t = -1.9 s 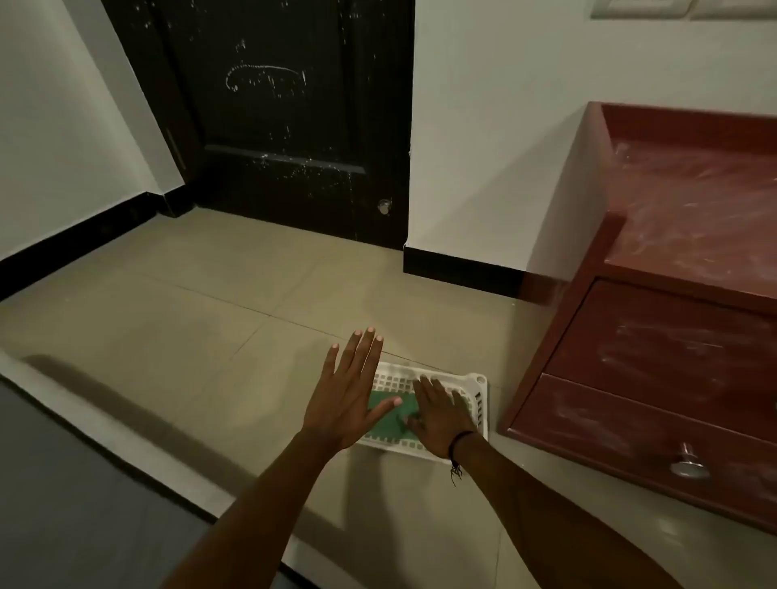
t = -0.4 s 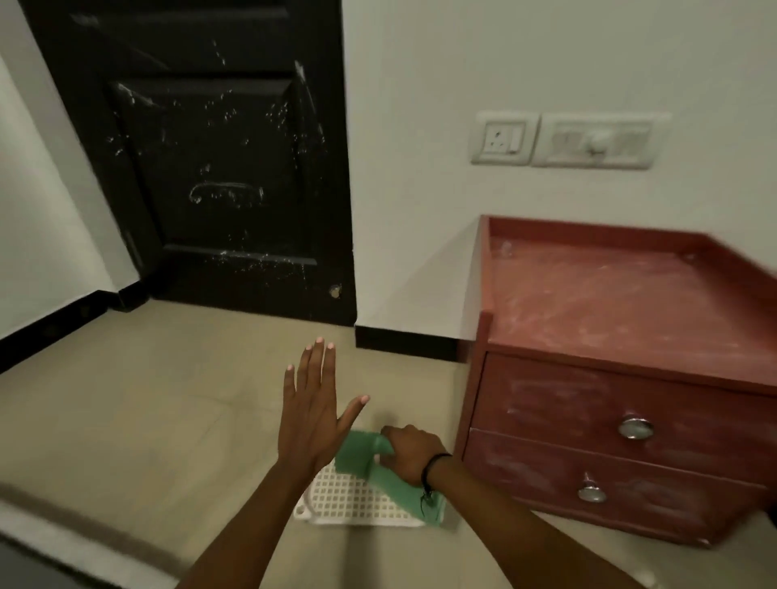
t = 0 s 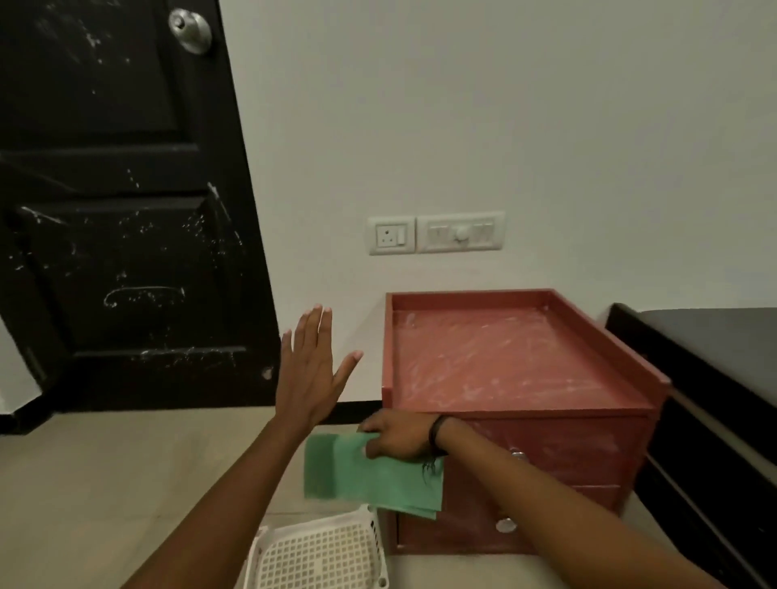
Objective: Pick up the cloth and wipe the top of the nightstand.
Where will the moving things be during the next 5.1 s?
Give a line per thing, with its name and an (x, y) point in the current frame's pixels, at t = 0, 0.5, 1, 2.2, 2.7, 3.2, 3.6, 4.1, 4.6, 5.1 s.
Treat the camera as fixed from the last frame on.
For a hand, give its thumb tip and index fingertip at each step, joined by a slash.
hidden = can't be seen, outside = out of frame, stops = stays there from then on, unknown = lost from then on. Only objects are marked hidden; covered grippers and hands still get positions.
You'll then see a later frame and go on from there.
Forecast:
green cloth: (373, 475) (454, 319) (460, 382) (442, 344) (429, 313) (452, 354) (457, 387) (450, 334) (459, 317) (483, 367)
left hand: (357, 350)/(325, 312) (415, 346)/(390, 319) (418, 353)/(396, 335) (426, 334)/(401, 322) (422, 329)/(401, 316) (421, 326)/(398, 321) (424, 329)/(399, 321) (422, 326)/(404, 317) (424, 327)/(403, 315) (428, 328)/(407, 317)
right hand: (364, 448)/(360, 449) (476, 320)/(464, 312) (429, 399)/(423, 378) (409, 355)/(398, 344) (401, 319)/(399, 312) (424, 369)/(416, 355) (439, 408)/(422, 385) (435, 344)/(424, 333) (444, 325)/(436, 319) (465, 382)/(451, 366)

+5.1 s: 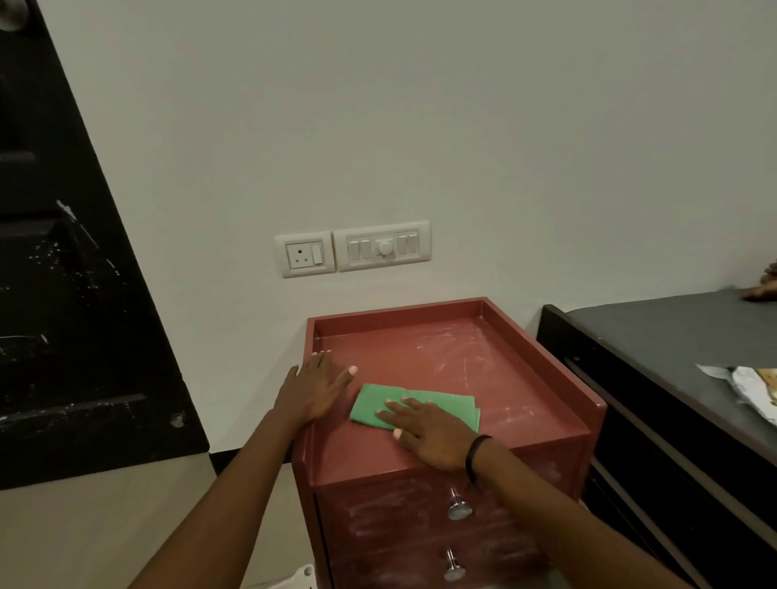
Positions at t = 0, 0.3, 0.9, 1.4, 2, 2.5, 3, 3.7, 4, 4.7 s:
green cloth: (415, 408) (426, 437) (433, 341) (440, 341) (476, 415) (480, 350) (470, 324) (495, 415) (482, 399) (433, 330)
left hand: (351, 368)/(328, 352) (349, 372)/(328, 354) (366, 368)/(348, 345) (369, 370)/(351, 348) (400, 378)/(375, 352) (443, 390)/(422, 364) (442, 389)/(423, 364) (428, 383)/(409, 367) (367, 376)/(353, 355) (348, 372)/(334, 352)
right hand: (396, 429)/(380, 408) (412, 462)/(390, 435) (419, 349)/(409, 339) (426, 352)/(415, 342) (461, 433)/(441, 413) (459, 356)/(457, 344) (448, 331)/(455, 323) (465, 433)/(455, 406) (455, 414)/(445, 390) (417, 339)/(411, 329)

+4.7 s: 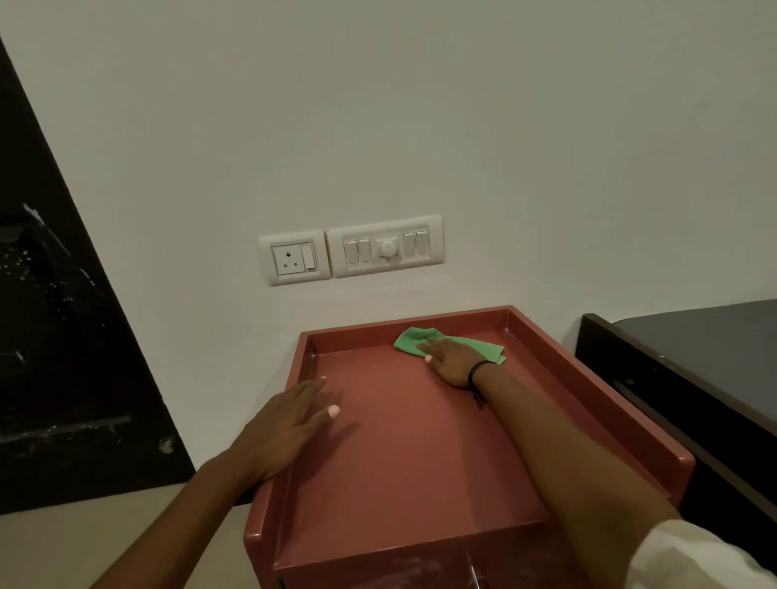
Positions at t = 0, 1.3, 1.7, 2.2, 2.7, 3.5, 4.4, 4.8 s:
green cloth: (449, 346) (367, 400) (350, 354) (362, 403) (351, 529) (349, 375) (354, 495) (410, 410)
left hand: (333, 405)/(324, 375) (329, 395)/(312, 372) (330, 395)/(318, 368) (330, 393)/(311, 372) (333, 400)/(309, 382) (327, 392)/(319, 371) (337, 401)/(310, 377) (351, 404)/(327, 375)
right hand: (429, 357)/(422, 345) (338, 422)/(326, 404) (327, 369)/(322, 355) (334, 426)/(322, 421) (309, 569)/(284, 547) (327, 394)/(315, 392) (331, 521)/(305, 504) (391, 424)/(378, 405)

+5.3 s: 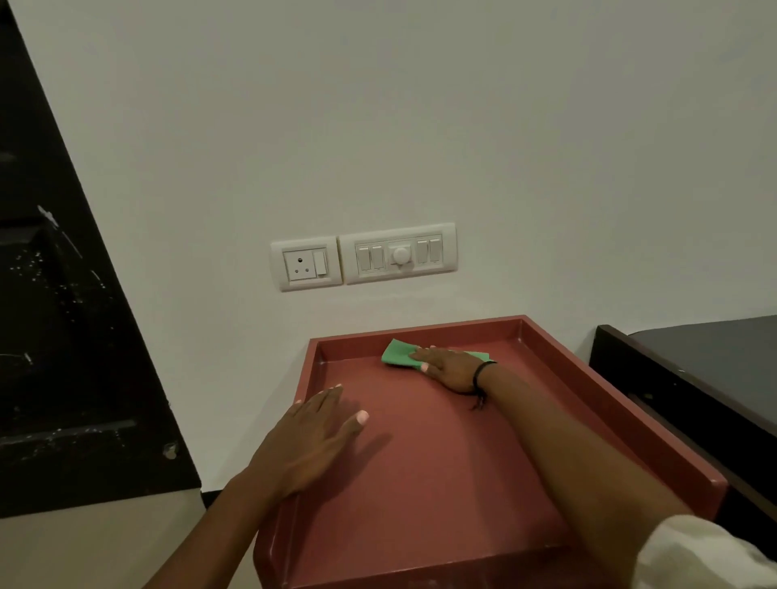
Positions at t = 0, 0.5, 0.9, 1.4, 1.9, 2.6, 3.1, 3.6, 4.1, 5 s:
green cloth: (435, 357) (459, 469) (480, 454) (457, 353) (533, 424) (507, 373) (480, 354) (475, 497) (475, 518) (460, 520)
left hand: (360, 415)/(341, 381) (364, 417)/(341, 389) (363, 417)/(342, 385) (359, 420)/(345, 383) (361, 417)/(344, 387) (355, 418)/(348, 390) (359, 415)/(345, 384) (364, 451)/(342, 407) (317, 475)/(341, 418) (333, 488)/(343, 435)
right hand: (424, 367)/(415, 355) (448, 493)/(422, 465) (466, 472)/(441, 449) (466, 357)/(456, 348) (522, 435)/(503, 412) (511, 383)/(506, 367) (484, 365)/(482, 353) (450, 517)/(433, 479) (448, 533)/(429, 496) (432, 538)/(421, 499)

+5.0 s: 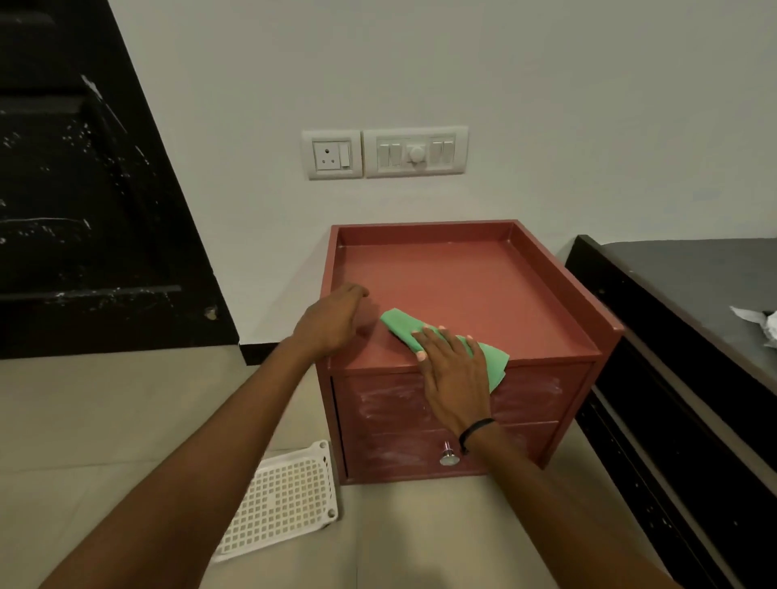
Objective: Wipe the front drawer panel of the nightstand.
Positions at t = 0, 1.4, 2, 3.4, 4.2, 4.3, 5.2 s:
green cloth: (444, 344) (371, 420) (372, 425) (460, 398) (467, 394) (466, 391) (466, 401)
left hand: (359, 323)/(366, 291) (392, 355)/(394, 339) (410, 381)/(402, 336) stops
right hand: (425, 350)/(419, 333) (340, 441)/(351, 405) (349, 433)/(365, 404) (448, 431)/(469, 407) (446, 411)/(470, 390) (446, 409)/(475, 391) (413, 434)/(462, 408)

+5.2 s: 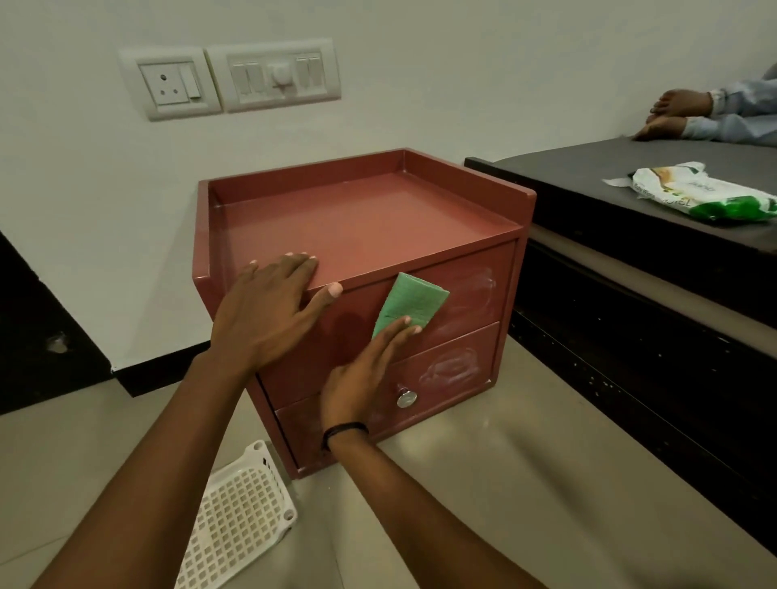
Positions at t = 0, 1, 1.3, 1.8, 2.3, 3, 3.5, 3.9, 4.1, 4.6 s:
green cloth: (407, 313) (434, 298) (478, 268) (440, 321) (419, 341) (459, 292) (444, 285) (432, 311) (394, 369) (292, 430)
left hand: (336, 286)/(313, 257) (374, 296)/(348, 256) (373, 291)/(349, 253) (370, 289)/(346, 252) (371, 286)/(349, 252) (370, 283)/(348, 252) (369, 283)/(350, 255) (351, 306)/(336, 265) (318, 317)/(299, 273) (319, 328)/(292, 278)
right hand: (359, 372)/(405, 320) (441, 347)/(436, 289) (478, 318)/(483, 257) (431, 362)/(447, 322) (395, 393)/(414, 344) (459, 361)/(460, 293) (421, 351)/(448, 288) (415, 387)/(433, 319) (380, 444)/(395, 375) (297, 495)/(295, 435)

